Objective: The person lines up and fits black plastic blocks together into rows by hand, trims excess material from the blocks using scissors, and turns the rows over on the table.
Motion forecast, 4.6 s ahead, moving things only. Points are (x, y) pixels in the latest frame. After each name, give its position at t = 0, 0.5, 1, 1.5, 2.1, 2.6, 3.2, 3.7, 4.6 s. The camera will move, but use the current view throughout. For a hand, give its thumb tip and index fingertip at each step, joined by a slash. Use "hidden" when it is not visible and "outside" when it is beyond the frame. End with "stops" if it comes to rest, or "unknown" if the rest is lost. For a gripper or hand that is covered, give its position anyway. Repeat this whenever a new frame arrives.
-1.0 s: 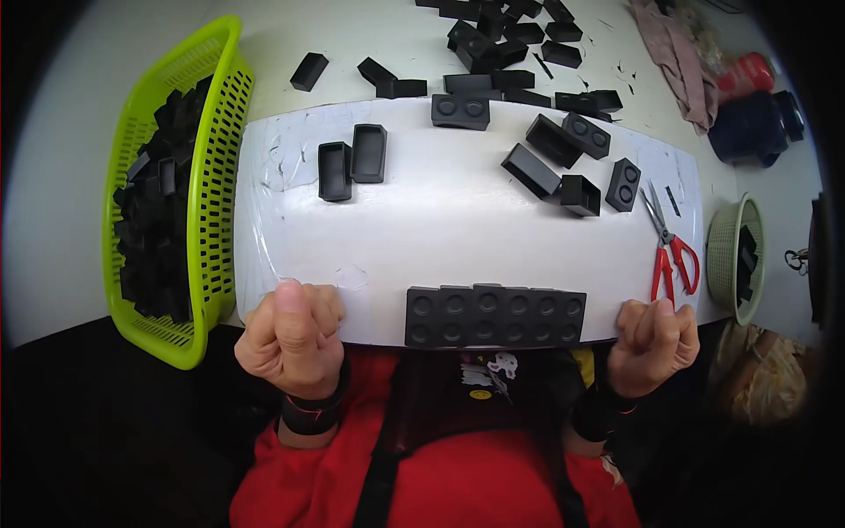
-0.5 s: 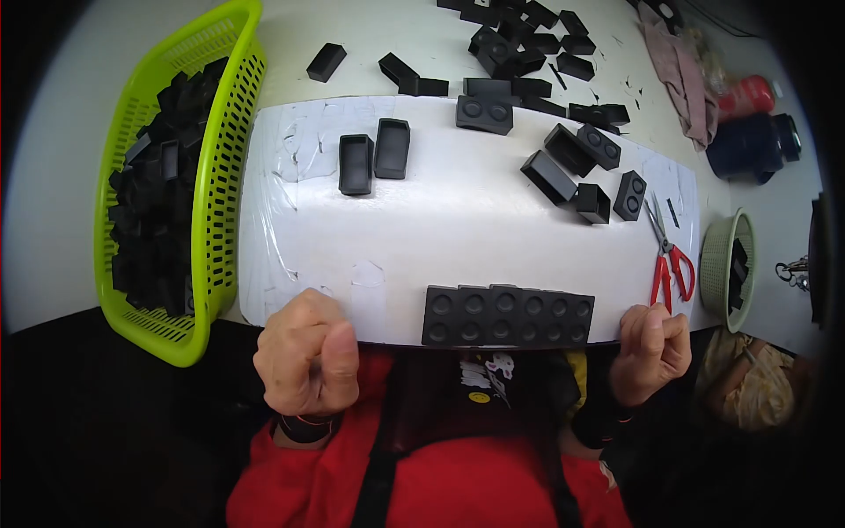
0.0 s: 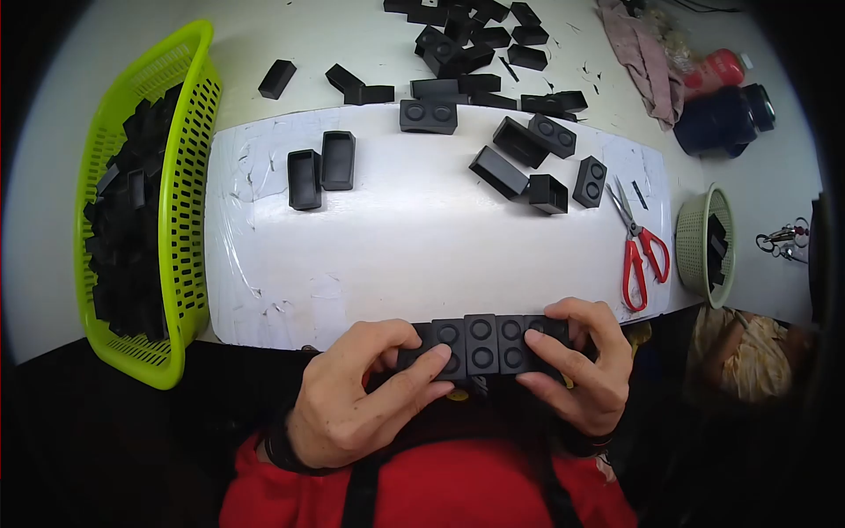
row of black plastic blocks: (481, 346) (492, 297) (505, 299) (510, 305) (511, 323) (502, 324) (316, 316) (424, 352) (474, 316)
left hand: (430, 387)/(444, 349) (414, 310)/(380, 261) (433, 344)/(415, 279) (468, 337)/(489, 275) (454, 364)/(505, 278) (482, 368)/(494, 282) (402, 354)/(295, 225) (450, 378)/(443, 298) (447, 343)/(454, 272)
right hand: (527, 369)/(534, 328) (553, 311)/(583, 260) (552, 341)/(579, 274) (522, 333)/(559, 262) (544, 353)/(537, 270) (522, 356)/(540, 271) (479, 350)/(541, 258) (482, 429)/(479, 398) (489, 349)/(503, 279)

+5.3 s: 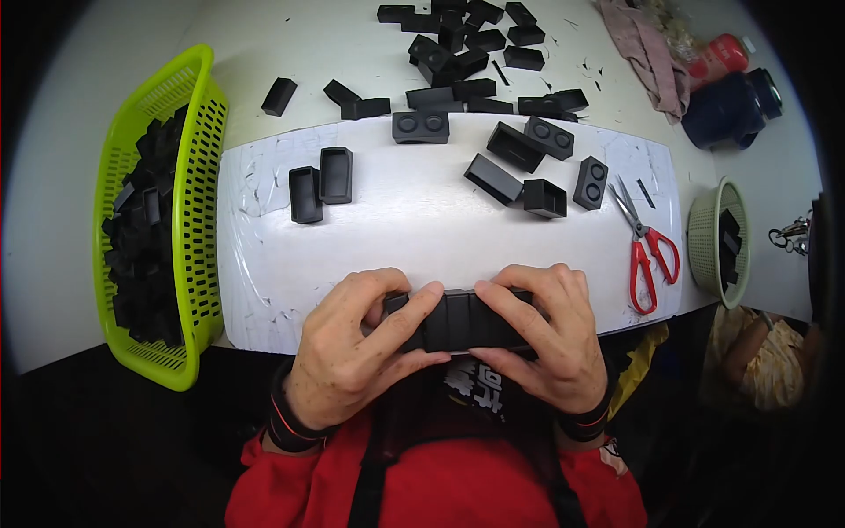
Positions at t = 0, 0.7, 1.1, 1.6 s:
row of black plastic blocks: (456, 321) (462, 320) (476, 337) (483, 316)
left hand: (432, 360)/(432, 288) (437, 351)/(451, 289) (438, 377)/(442, 335) (439, 268)/(423, 276)
right hand: (483, 352)/(482, 288) (483, 347)/(479, 287) (505, 374)/(543, 316) (537, 286)/(538, 281)

